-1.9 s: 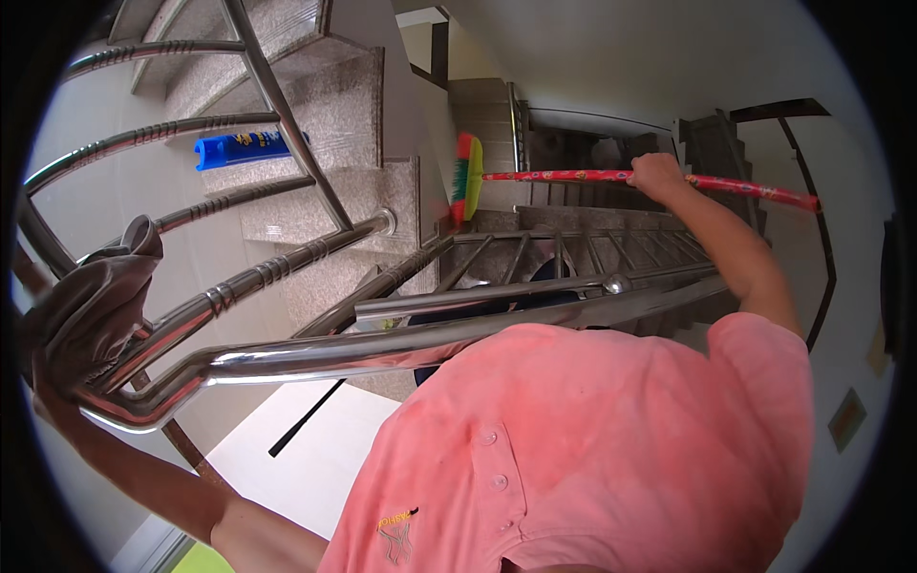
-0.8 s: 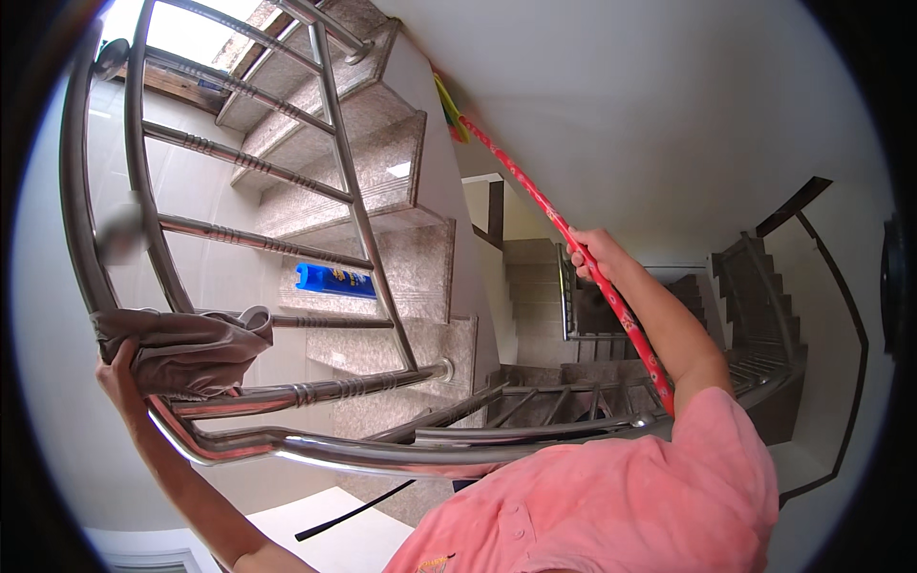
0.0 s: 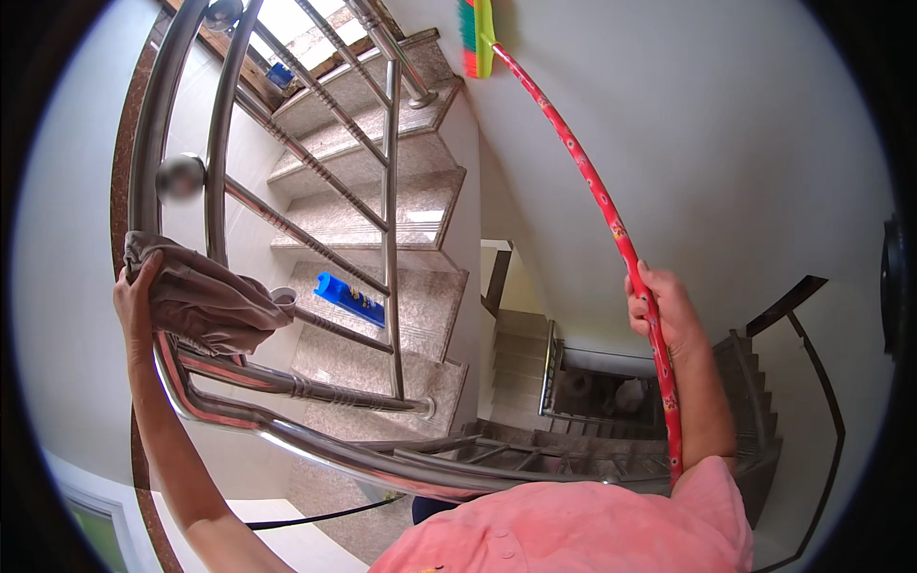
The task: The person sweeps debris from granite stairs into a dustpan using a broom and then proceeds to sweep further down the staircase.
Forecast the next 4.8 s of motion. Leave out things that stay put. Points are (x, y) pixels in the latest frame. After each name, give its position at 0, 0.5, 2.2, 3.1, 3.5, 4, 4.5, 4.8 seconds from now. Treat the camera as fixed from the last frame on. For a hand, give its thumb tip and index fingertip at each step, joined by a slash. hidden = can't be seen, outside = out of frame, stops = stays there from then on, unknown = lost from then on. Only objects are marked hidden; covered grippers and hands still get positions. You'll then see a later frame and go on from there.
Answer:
red-handled broom with multicolored bristles: (595, 186) (593, 156) (158, 279) (136, 323) (130, 253) (160, 220) (194, 189) (214, 174)
gray dustpan with long black handle: (365, 507) (365, 507) (365, 507) (225, 471) (161, 394) (137, 317) (162, 262) (187, 234)
left hand: (152, 254)/(150, 260) (115, 271)/(119, 264) (254, 518)/(269, 512) (190, 515)/(195, 519) (120, 425)/(125, 430) (91, 339)/(94, 349) (103, 257)/(105, 267) (123, 215)/(124, 225)
right hand: (644, 260)/(636, 288) (631, 334)/(644, 334) (114, 252)/(117, 260) (127, 292)/(131, 293) (130, 319)/(135, 306) (141, 315)/(146, 305) (160, 308)/(163, 296) (161, 306)/(165, 296)

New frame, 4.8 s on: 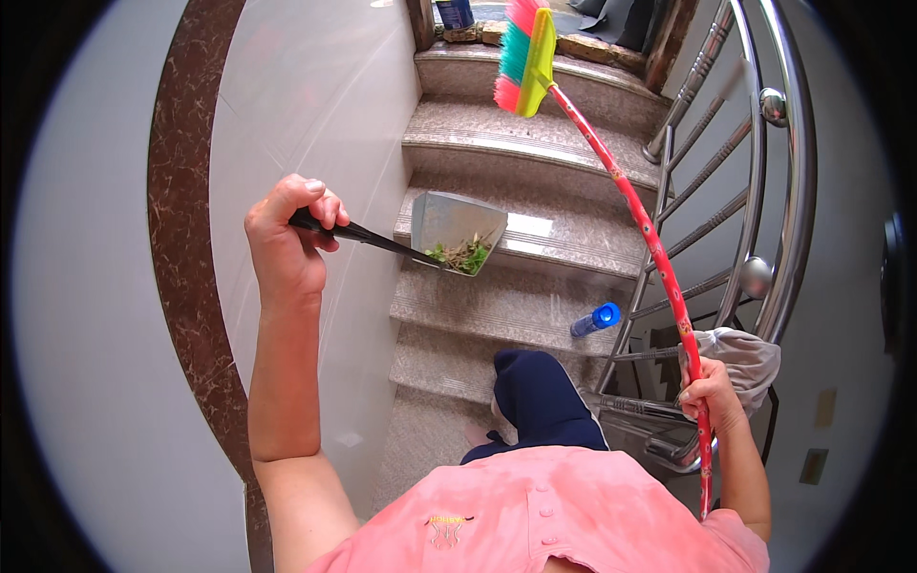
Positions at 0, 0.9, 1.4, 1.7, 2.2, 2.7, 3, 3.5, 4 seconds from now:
red-handled broom with multicolored bristles: (638, 211) (567, 180) (610, 187) (611, 195) (612, 178) (642, 187) (624, 176) (612, 170) (624, 135)
gray dustpan with long black handle: (453, 246) (459, 175) (454, 177) (450, 181) (451, 204) stops
left hand: (311, 182)/(311, 216) (355, 57)/(349, 74) (377, 31)/(375, 51) (385, 27)/(396, 45) (585, 198)/(577, 218) (666, 221)/(661, 231) (652, 211)/(645, 221) (637, 200)/(629, 210) (645, 157)/(639, 168)
right hand: (685, 396)/(696, 384) (638, 389)/(654, 384) (620, 396)/(642, 406) (610, 403)/(634, 409) (606, 368)/(627, 371) (611, 411)/(621, 417) (603, 402)/(621, 404) (598, 395)/(608, 393) (639, 355)/(649, 359)

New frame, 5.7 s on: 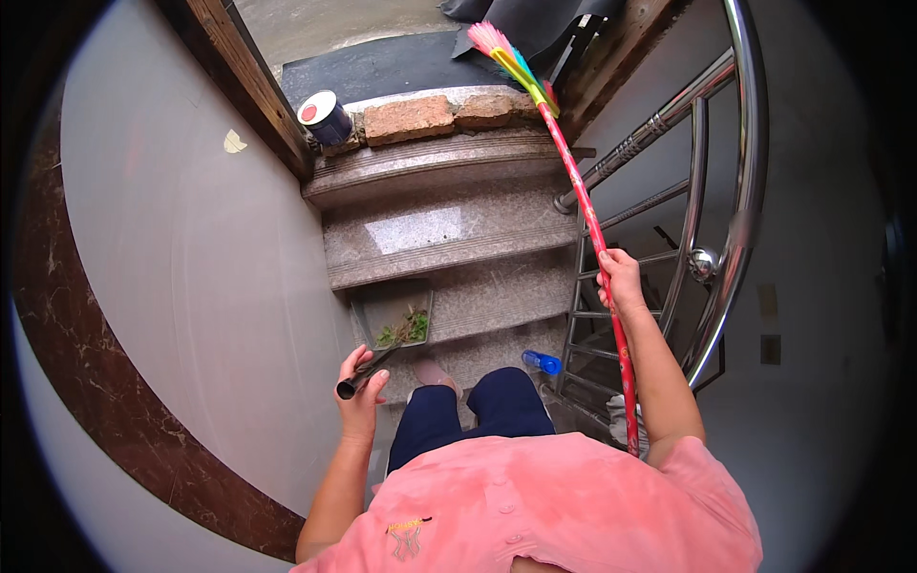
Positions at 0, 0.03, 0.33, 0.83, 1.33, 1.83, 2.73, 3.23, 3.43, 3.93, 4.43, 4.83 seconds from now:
red-handled broom with multicolored bristles: (587, 208) (588, 213) (569, 242) (572, 231) (594, 230) (610, 229) (617, 233) (612, 234) (590, 246) (564, 255) (563, 249) (598, 231)
gray dustpan with long black handle: (397, 324) (398, 323) (390, 325) (422, 337) (493, 285) (491, 228) (500, 218) (504, 220) (497, 221) (482, 218) (472, 212) (475, 212)
left hand: (387, 372)/(369, 350) (386, 371)/(369, 349) (386, 379)/(377, 376) (405, 406)/(388, 403) (442, 352)/(427, 345) (491, 238)/(475, 237) (517, 178)/(502, 182) (517, 166)/(501, 168) (497, 171)/(482, 175) (461, 179)/(449, 183) (426, 180)/(416, 184) (414, 174)/(408, 181)
right hand: (602, 250)/(596, 256) (600, 253)/(593, 259) (601, 297)/(592, 302) (603, 274)/(597, 286) (622, 282)/(611, 290) (621, 275)/(613, 286) (627, 269)/(618, 279) (622, 266)/(619, 279) (623, 293)/(614, 305) (610, 316)/(600, 323) (609, 308)/(604, 319) (615, 277)/(607, 283)

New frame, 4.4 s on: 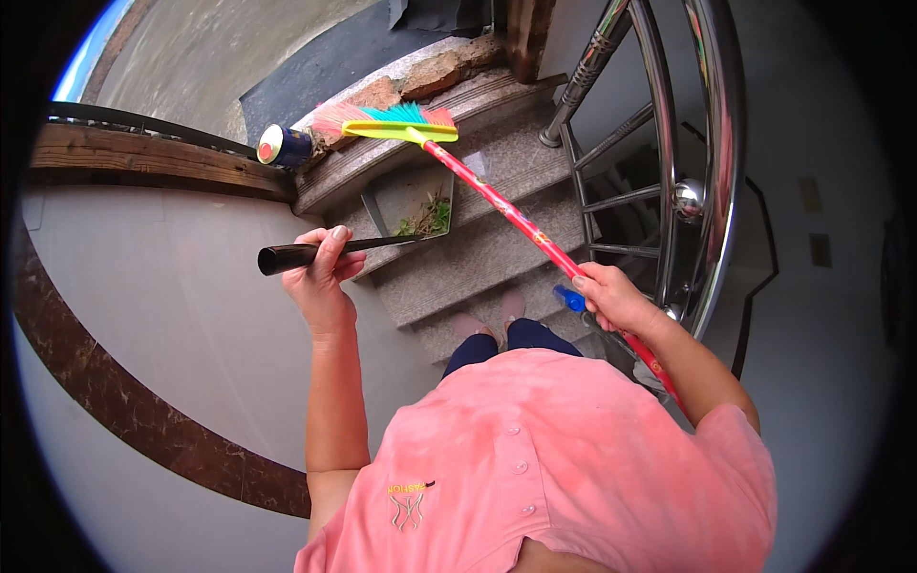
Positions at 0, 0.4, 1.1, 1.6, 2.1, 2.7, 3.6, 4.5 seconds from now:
red-handled broom with multicolored bristles: (519, 221) (562, 187) (494, 252) (535, 225) (541, 236) (570, 233) (500, 220) (538, 134)
left hand: (334, 231)/(332, 232) (327, 225)/(330, 226) (310, 214)/(312, 218) (326, 216)/(311, 210) (368, 266)/(352, 256) (407, 309)/(403, 302) (536, 279)/(536, 272) (499, 323)/(499, 312)
right hand: (577, 276)/(577, 286) (587, 235)/(583, 240) (561, 311)/(557, 321) (595, 343)/(592, 348) (549, 293)/(543, 309) (570, 292)/(570, 302) (534, 351)/(543, 346) (482, 247)/(490, 249)

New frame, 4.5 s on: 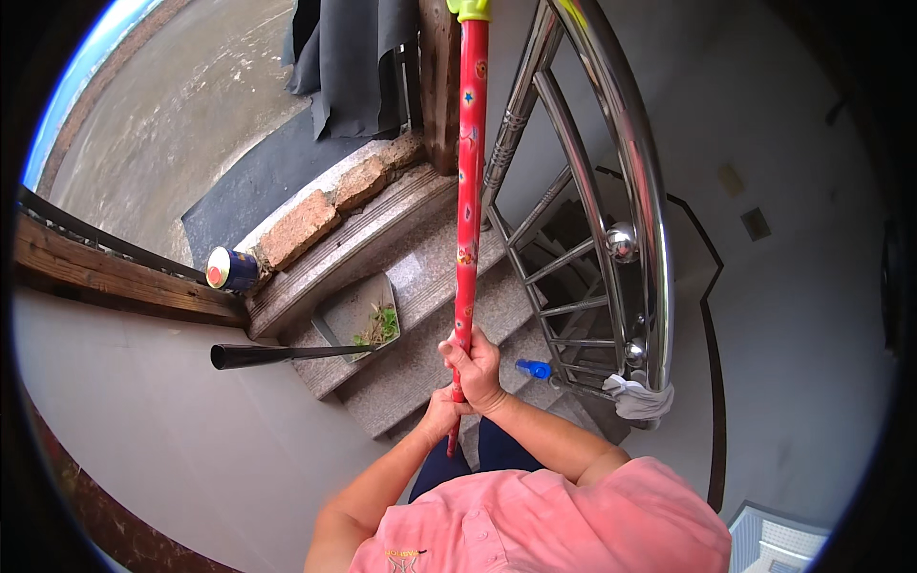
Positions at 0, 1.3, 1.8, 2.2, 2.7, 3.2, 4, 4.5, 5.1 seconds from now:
red-handled broom with multicolored bristles: (467, 222) (464, 306) (465, 300) (467, 293) (457, 299) (457, 302) (460, 276) (437, 317) (434, 310)
left hand: (474, 408)/(471, 399) (461, 469)/(455, 462) (482, 469)/(476, 468) (463, 462)/(457, 455) (467, 463)/(458, 458) (454, 464)/(452, 472) (435, 389)/(442, 406) (460, 486)/(465, 496) (445, 444)/(464, 469)
right hand: (442, 342)/(449, 342) (456, 223)/(471, 212) (453, 205)/(454, 213) (469, 189)/(473, 194) (452, 197)/(454, 201) (457, 206)/(458, 209) (477, 165)/(476, 171) (422, 232)/(419, 238) (404, 211)/(412, 216)

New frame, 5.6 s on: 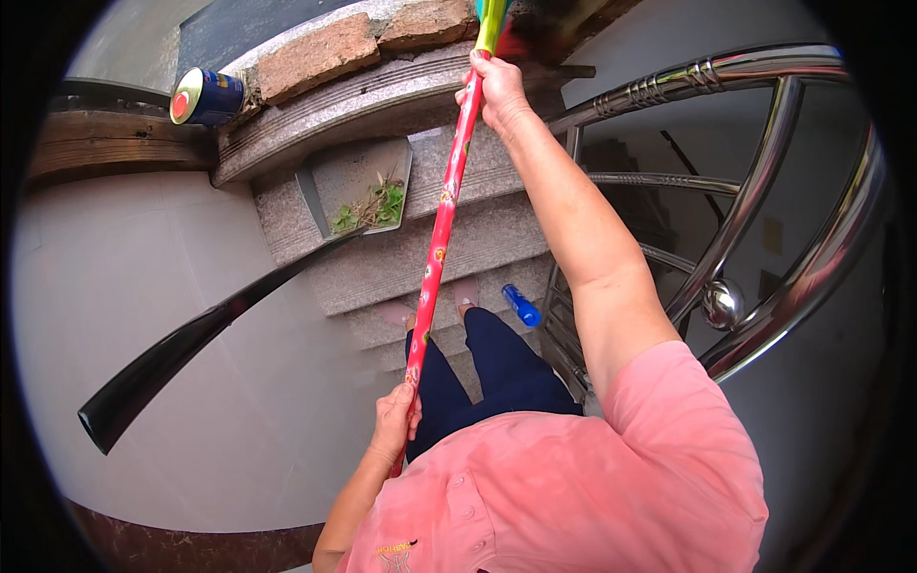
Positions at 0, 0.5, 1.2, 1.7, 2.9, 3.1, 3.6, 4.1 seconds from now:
red-handled broom with multicolored bristles: (447, 208) (443, 204) (426, 118) (468, 186) (466, 244) (533, 217) (472, 232) (393, 225)
gray dustpan with long black handle: (358, 203) (358, 203) (358, 203) (358, 203) (332, 249) (302, 256) (243, 282) (217, 292)
left hand: (409, 389)/(418, 413) (409, 380)/(415, 394) (421, 331)/(402, 298) (382, 373)/(375, 356) (233, 318)/(216, 281) (190, 340)/(191, 340) (176, 379)/(173, 382) (168, 364)/(166, 368)
right hand: (464, 55)/(461, 65) (447, 177)/(432, 157) outside (529, 283)/(519, 249) (511, 311)/(508, 266) (548, 276)/(550, 234) (511, 301)/(508, 254) (415, 275)/(416, 227)

